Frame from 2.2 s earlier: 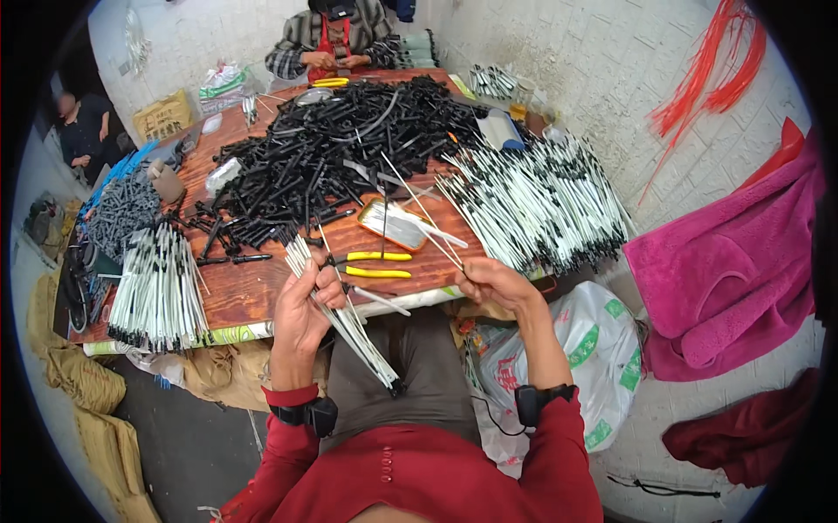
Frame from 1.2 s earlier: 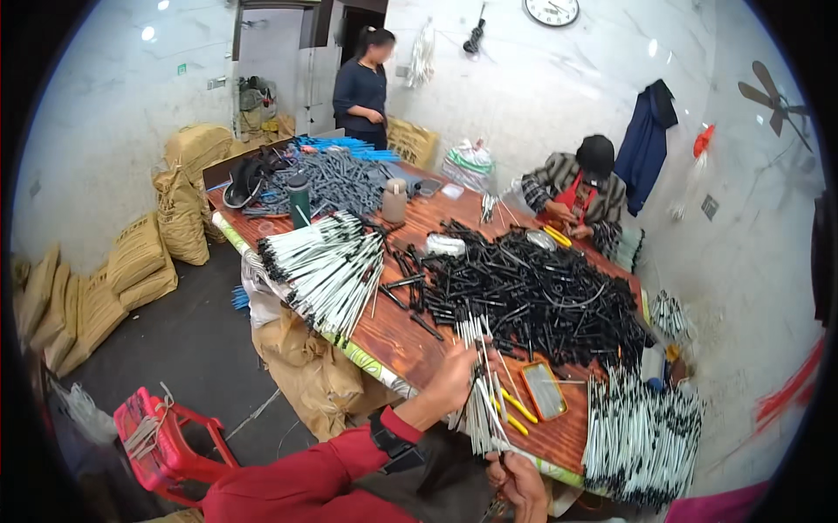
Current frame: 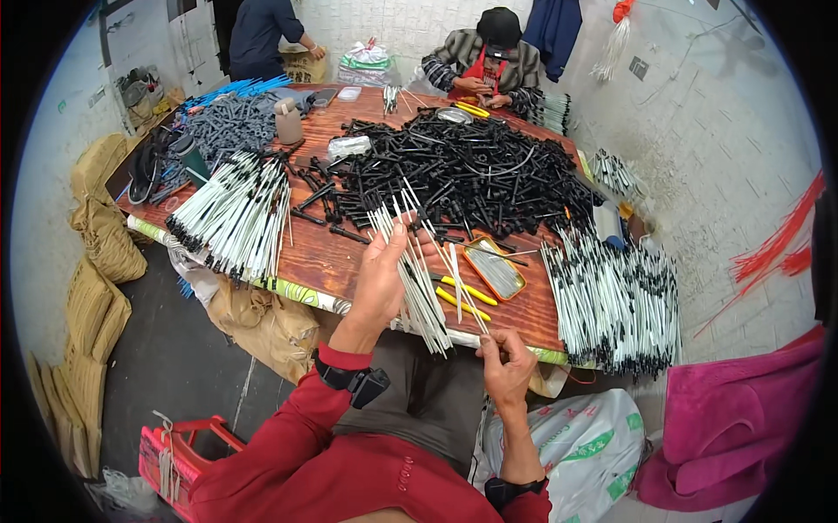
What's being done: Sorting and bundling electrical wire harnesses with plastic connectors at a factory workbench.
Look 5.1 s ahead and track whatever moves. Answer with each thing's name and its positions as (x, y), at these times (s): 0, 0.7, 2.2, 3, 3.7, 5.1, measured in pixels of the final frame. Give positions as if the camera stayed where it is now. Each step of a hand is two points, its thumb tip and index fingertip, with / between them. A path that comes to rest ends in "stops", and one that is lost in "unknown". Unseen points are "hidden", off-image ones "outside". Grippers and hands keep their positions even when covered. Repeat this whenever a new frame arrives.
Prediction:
bundle of white rods with black tips: (412, 281) (428, 289) (415, 357) (405, 364) (403, 367) (400, 357)
left hand: (400, 225)/(416, 220) (413, 235)/(424, 229) (434, 348)/(451, 352) (428, 352)/(439, 362) (421, 349)/(434, 352) (410, 327)/(421, 333)
right hand: (488, 337)/(488, 339) (475, 353)/(471, 353) (448, 331)/(447, 312) (438, 340)/(439, 327) (432, 337)/(431, 317) (585, 318)/(585, 335)

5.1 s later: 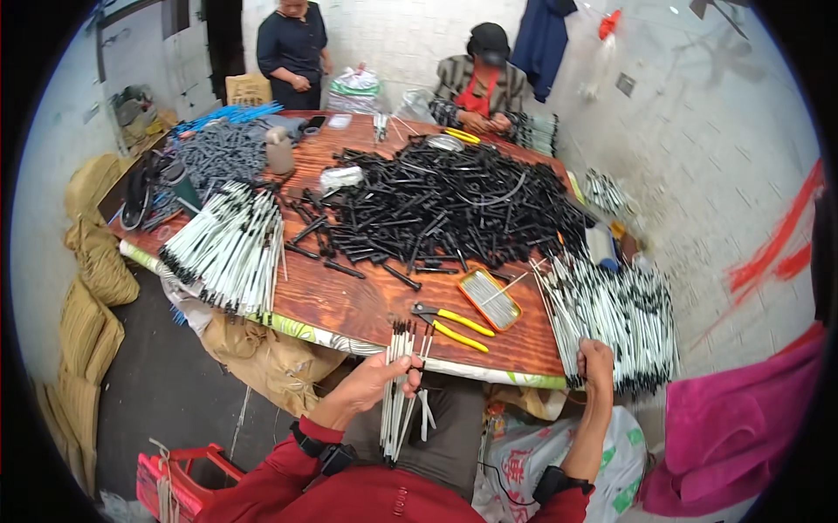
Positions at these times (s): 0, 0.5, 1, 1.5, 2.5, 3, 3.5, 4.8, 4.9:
bundle of white rods with black tips: (398, 390) (397, 391) (395, 388) (396, 387) (408, 365) (402, 369) (417, 355) (384, 375) (386, 375)
few white hinged rods with black connectors: (566, 311) (566, 303) (567, 292) (569, 292) (498, 327) (477, 341) (451, 346) hidden hidden
left hand: (407, 360)/(418, 365) (400, 354)/(410, 359) (396, 351)/(406, 356) (395, 348)/(405, 352) (399, 314)/(414, 316) (404, 320)/(418, 310) (409, 318)/(415, 296) (384, 351)/(397, 341) (386, 355)/(399, 345)
right hand: (580, 338)/(581, 355) (582, 337)/(578, 344) (586, 325)/(583, 327) (592, 318)/(590, 331) (541, 354)/(535, 365) (527, 368)/(518, 379) (482, 381)/(471, 388) (412, 419)/(400, 425) (412, 423)/(401, 426)

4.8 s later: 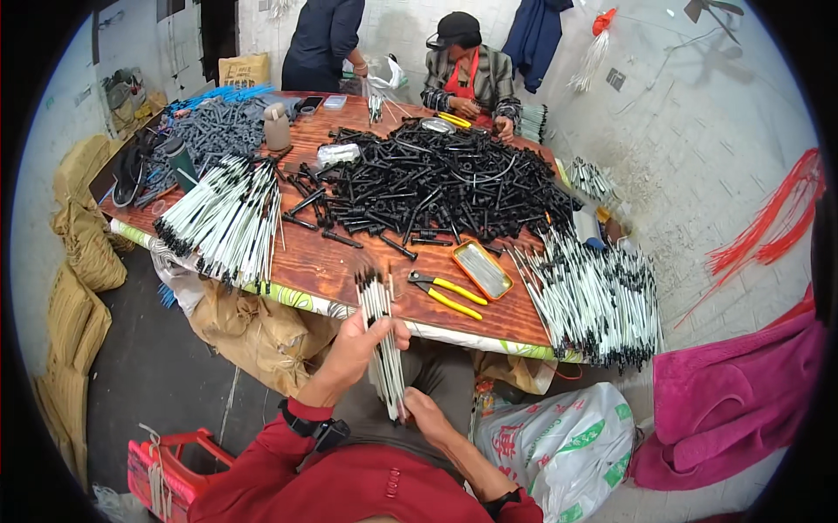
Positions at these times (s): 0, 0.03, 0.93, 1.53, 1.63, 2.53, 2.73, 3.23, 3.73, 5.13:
bundle of white rods with black tips: (381, 343) (383, 342) (393, 369) (394, 373) (394, 375) (391, 374) (400, 370) (389, 373) (389, 377) (384, 368)
left hand: (384, 315)/(396, 306) (386, 318)/(398, 310) (408, 365)/(419, 362) (408, 373)/(418, 377) (409, 371)/(419, 377) (406, 361)/(416, 366) (415, 361)/(426, 366) (406, 365)/(417, 371) (407, 369)/(418, 374) (398, 354)/(411, 352)
right hand: (407, 389)/(396, 396) (407, 393)/(397, 397) (429, 352)/(428, 331) (414, 350)/(412, 334) (413, 350)/(411, 338) (554, 327)/(554, 321) (538, 341)/(536, 334) (412, 350)/(410, 337) (408, 351)/(408, 341) (500, 258)/(502, 257)

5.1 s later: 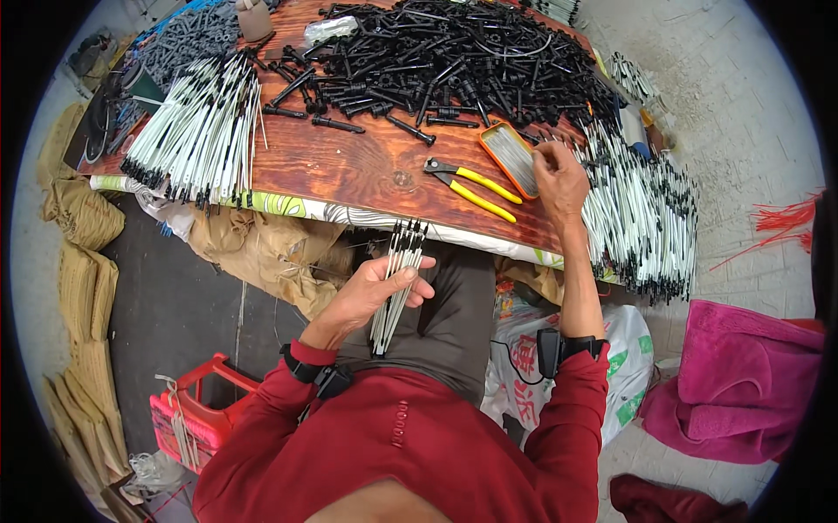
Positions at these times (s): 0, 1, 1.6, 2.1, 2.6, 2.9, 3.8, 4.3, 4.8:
bundle of white rods with black tips: (397, 288) (386, 296) (375, 296) (380, 291) (382, 290) (378, 294) (391, 298) (395, 294) (397, 295)
thin metal wire: (529, 152) hidden hidden hidden hidden hidden hidden hidden (411, 256)
left hand: (414, 271)/(429, 265) (400, 279)/(415, 271) (390, 271)/(405, 262) (390, 275)/(405, 268) (395, 271)/(411, 263) (394, 270)/(408, 264) (409, 285)/(423, 280) (412, 280)/(428, 275) (414, 282)/(430, 277)
right hand: (539, 153)/(541, 152) (744, 354)/(753, 353) (750, 317)/(782, 411) (752, 448)/(744, 468) unknown

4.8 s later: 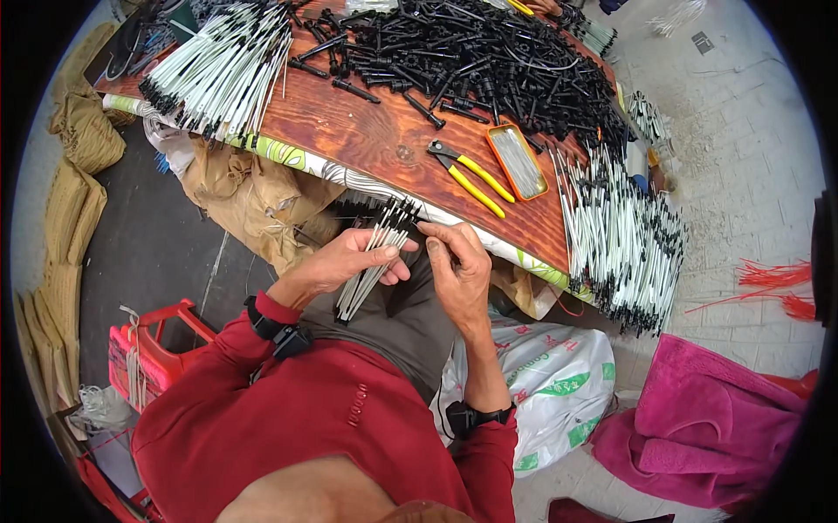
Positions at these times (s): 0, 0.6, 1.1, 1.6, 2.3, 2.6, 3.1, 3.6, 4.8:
left hand: (396, 248)/(412, 249) (397, 251)/(413, 253) (401, 255)/(419, 256) (404, 253)/(422, 255) (402, 247)/(421, 259) (401, 243)/(419, 262) (401, 237)/(418, 254) (401, 239)/(417, 263) (400, 235)/(415, 267)

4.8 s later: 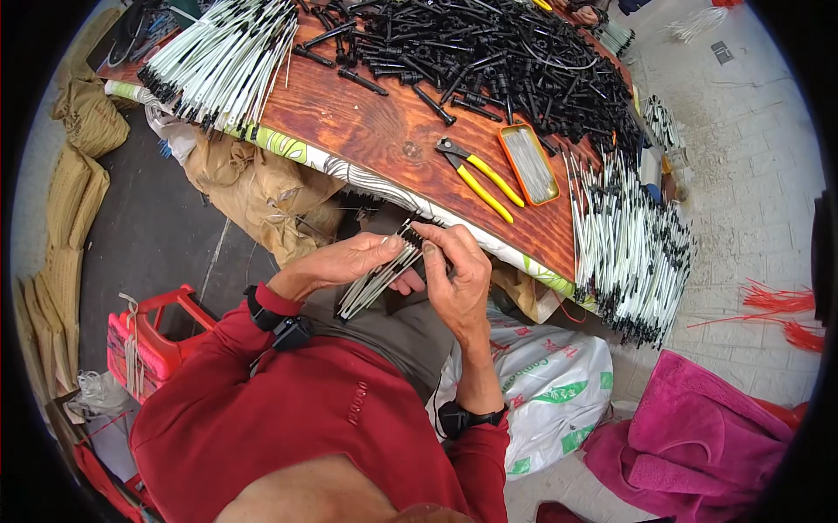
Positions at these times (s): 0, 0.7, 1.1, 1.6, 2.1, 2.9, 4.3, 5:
bundle of white rods with black tips: (382, 269) (379, 274) (382, 269) (372, 255) (381, 300) (344, 340) (353, 295) (388, 266)
thin metal wire: (393, 225) (397, 230) (400, 251) (362, 255) (385, 327) (329, 394) (342, 314) (384, 272)
left hand: (402, 240)/(416, 271) (407, 273)/(410, 291) (391, 279)/(396, 295) (377, 282)/(378, 297) (370, 344)/(377, 348) (322, 376)/(339, 383) (342, 324)/(347, 339) (378, 292)/(384, 305)
right hand: (431, 246)/(423, 226) (417, 242)/(417, 224) (451, 240)/(439, 221) (408, 261)/(399, 227) (378, 269)/(357, 271) (422, 266)/(407, 284) (383, 279)/(376, 261) (386, 253)/(376, 234)

